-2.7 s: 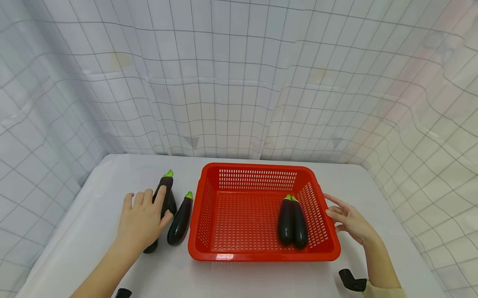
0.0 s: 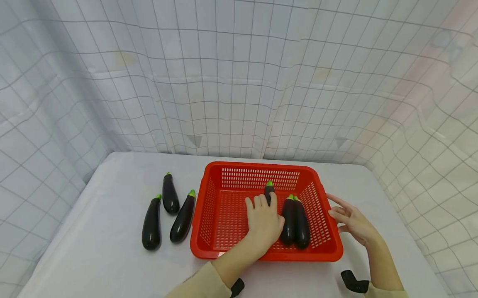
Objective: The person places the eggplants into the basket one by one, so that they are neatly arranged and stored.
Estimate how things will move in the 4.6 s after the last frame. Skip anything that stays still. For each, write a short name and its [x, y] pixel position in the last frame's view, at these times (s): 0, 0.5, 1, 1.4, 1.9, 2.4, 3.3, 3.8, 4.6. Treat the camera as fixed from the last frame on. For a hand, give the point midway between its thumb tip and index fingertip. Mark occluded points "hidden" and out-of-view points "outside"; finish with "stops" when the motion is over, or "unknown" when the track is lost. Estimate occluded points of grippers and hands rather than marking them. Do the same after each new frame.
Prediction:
dark purple eggplant: [269, 207] [271, 211] [272, 213] [273, 217] [271, 220] stops
left hand: [270, 204] [272, 207] [272, 210] [272, 215] [270, 217] [270, 218] [271, 213] [269, 207] [237, 199]

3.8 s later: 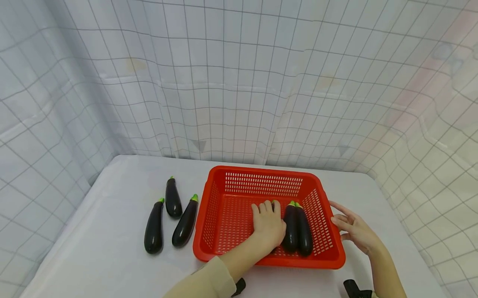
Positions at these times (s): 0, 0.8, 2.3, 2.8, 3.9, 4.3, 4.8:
left hand: [272, 212] [240, 203] [158, 207] [151, 222] [147, 226] [147, 226] [149, 220]

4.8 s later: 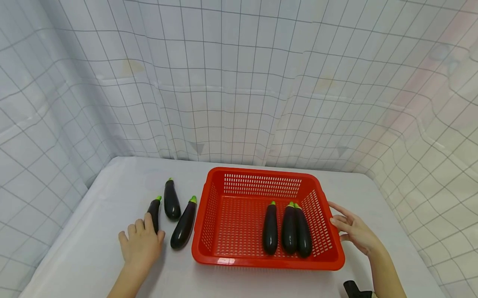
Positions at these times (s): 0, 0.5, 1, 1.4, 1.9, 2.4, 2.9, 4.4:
dark purple eggplant: [151, 224] [157, 214] [170, 204] [181, 199] [199, 198] [218, 202] [234, 205] [255, 217]
left hand: [147, 223] [154, 214] [166, 205] [177, 200] [196, 199] [215, 203] [231, 207] [254, 216]

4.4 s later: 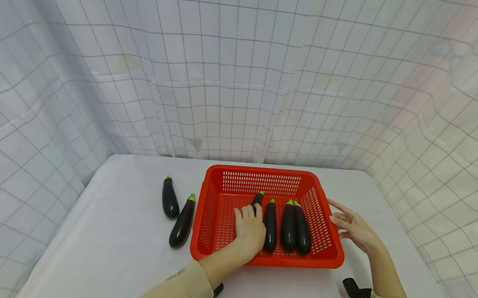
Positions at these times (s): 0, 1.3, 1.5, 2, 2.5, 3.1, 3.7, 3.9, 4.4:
left hand: [253, 214] [253, 221] [254, 221] [254, 220] [256, 212] [235, 201] [195, 182] [185, 179] [164, 184]

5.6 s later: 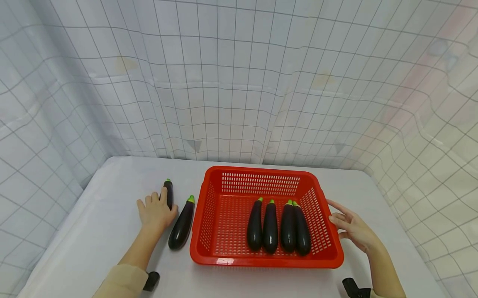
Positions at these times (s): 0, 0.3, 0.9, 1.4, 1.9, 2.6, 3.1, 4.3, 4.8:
dark purple eggplant: [167, 199] [168, 199] [169, 195] [174, 187] [183, 183] [208, 191] [223, 200] [240, 217] [239, 221]
left hand: [163, 196] [164, 197] [165, 191] [169, 184] [179, 181] [204, 192] [219, 204] [237, 218] [238, 220]

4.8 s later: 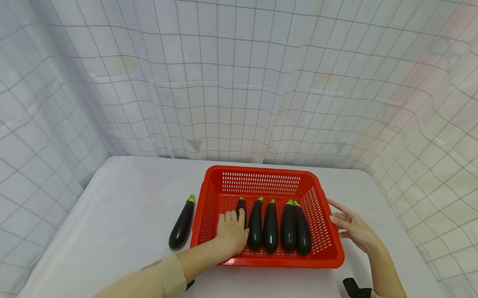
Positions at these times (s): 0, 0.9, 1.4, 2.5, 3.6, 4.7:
left hand: [238, 220] [239, 223] [239, 219] [215, 204] [178, 211] [176, 221]

